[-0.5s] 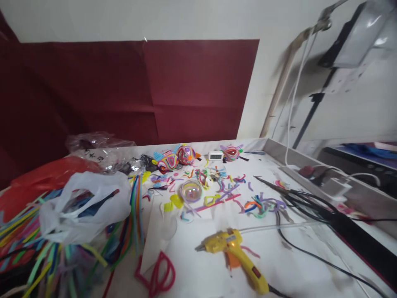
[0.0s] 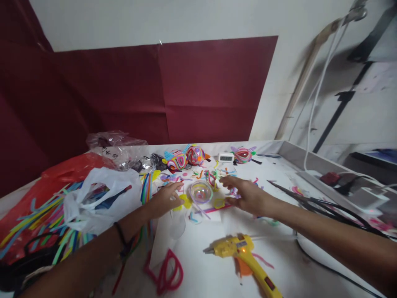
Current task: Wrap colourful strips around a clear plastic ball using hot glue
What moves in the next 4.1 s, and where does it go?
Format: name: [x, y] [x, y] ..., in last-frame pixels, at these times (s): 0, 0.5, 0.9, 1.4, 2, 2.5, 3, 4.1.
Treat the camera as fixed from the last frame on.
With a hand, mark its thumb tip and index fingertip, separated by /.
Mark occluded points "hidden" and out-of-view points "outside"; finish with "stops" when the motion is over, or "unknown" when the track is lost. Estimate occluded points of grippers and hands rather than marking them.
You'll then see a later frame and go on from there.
clear plastic ball wrapped with colourful strips: [200, 194] [201, 193] [200, 192] [202, 178] [208, 178] [208, 180] [206, 184] [189, 196]
left hand: [183, 201]/[185, 185] [190, 202]/[191, 183] [192, 201]/[194, 181] [200, 185]/[196, 175] [201, 176]/[197, 172] [207, 181]/[199, 176] [205, 186]/[200, 177] [187, 195]/[186, 189]
right hand: [227, 198]/[218, 182] [216, 198]/[207, 180] [212, 200]/[204, 186] [215, 190]/[211, 181] [220, 193]/[214, 180] [224, 197]/[217, 184] [221, 201]/[216, 188] [253, 261]/[260, 269]

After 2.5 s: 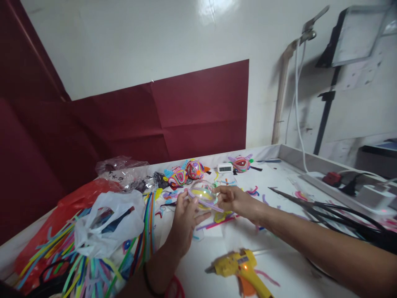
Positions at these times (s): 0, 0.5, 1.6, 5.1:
clear plastic ball wrapped with colourful strips: [202, 195] [201, 199] [186, 213] [194, 222]
left hand: [198, 197]/[193, 192] [197, 201]/[194, 193] [182, 212]/[182, 206] [185, 226]/[182, 209]
right hand: [216, 211]/[210, 199] [213, 215]/[210, 202] [255, 279]/[264, 289] unknown

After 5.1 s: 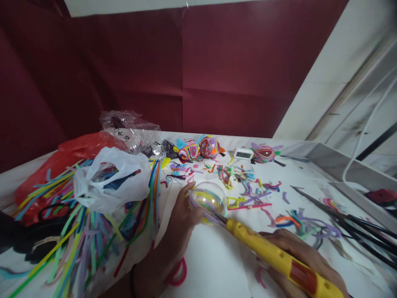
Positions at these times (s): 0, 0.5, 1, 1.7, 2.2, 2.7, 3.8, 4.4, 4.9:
left hand: [203, 205]/[196, 185] [203, 210]/[199, 187] [206, 214]/[200, 188] [207, 209]/[198, 187] [202, 207]/[195, 185] stops

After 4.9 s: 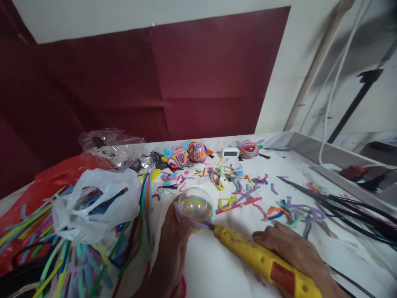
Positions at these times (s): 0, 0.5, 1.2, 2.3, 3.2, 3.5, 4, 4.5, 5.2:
clear plastic ball wrapped with colourful strips: [194, 209] [192, 207] [194, 208] [177, 202] [186, 206] [188, 208] [189, 209] [192, 211] [202, 221]
yellow hot glue gun: [256, 255] [255, 249] [255, 251] [239, 241] [231, 248] stops
left hand: [190, 213]/[185, 195] [184, 211]/[183, 193] [185, 211]/[185, 193] [167, 202]/[170, 192] [181, 210]/[177, 194] [183, 211]/[180, 192] [184, 212]/[182, 192] [181, 208]/[186, 197] [189, 210]/[196, 201]
right hand: [263, 256]/[252, 251] [264, 253]/[253, 246] [265, 257]/[253, 248] [235, 266]/[241, 262] [211, 220]/[213, 227] [213, 213]/[213, 221] [208, 214]/[211, 220] [204, 220]/[213, 195] [215, 238]/[217, 197]

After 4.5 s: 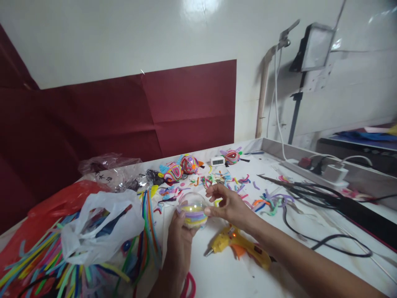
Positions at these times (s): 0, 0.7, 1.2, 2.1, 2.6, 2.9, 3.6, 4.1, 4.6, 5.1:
clear plastic ball wrapped with colourful strips: [193, 210] [202, 216] [204, 217] [204, 219] [206, 217] [207, 215] [217, 202] [219, 200] [234, 181] [236, 175]
left hand: [184, 209]/[187, 201] [190, 211]/[195, 203] [191, 212]/[197, 201] [192, 215]/[197, 204] [192, 210]/[199, 202] [196, 209]/[203, 202] [208, 201]/[198, 187] [214, 200]/[196, 187] outside/[163, 281] outside
right hand: [203, 213]/[208, 195] [212, 220]/[210, 195] [214, 227]/[210, 197] [212, 230]/[211, 195] [213, 230]/[212, 194] [217, 227]/[215, 192] [225, 207]/[222, 183] [229, 204]/[225, 182] [248, 175]/[238, 177] [251, 168]/[240, 174]

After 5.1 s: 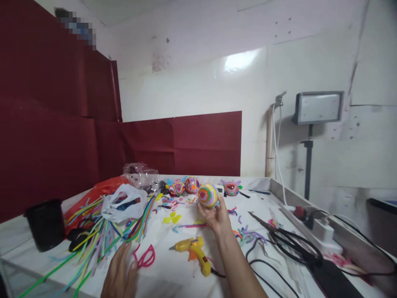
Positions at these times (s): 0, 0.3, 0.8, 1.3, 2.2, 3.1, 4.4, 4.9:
clear plastic ball wrapped with colourful strips: [208, 195] [205, 198] [203, 199] [191, 199] [188, 202] [180, 205] hidden hidden
yellow hot glue gun: [195, 248] [195, 248] [195, 248] [195, 248] [195, 248] [195, 248] [195, 245] [199, 235]
left hand: [132, 265]/[131, 245] [130, 269]/[131, 248] [130, 270]/[131, 250] [149, 241]/[145, 227] [185, 205]/[179, 195] [177, 204]/[174, 194] unknown
right hand: [218, 193]/[213, 197] [214, 195]/[209, 200] [210, 196]/[204, 199] [199, 197]/[203, 196] [194, 202]/[202, 196] [182, 209]/[193, 197] [196, 256]/[199, 250] [200, 247]/[203, 241]

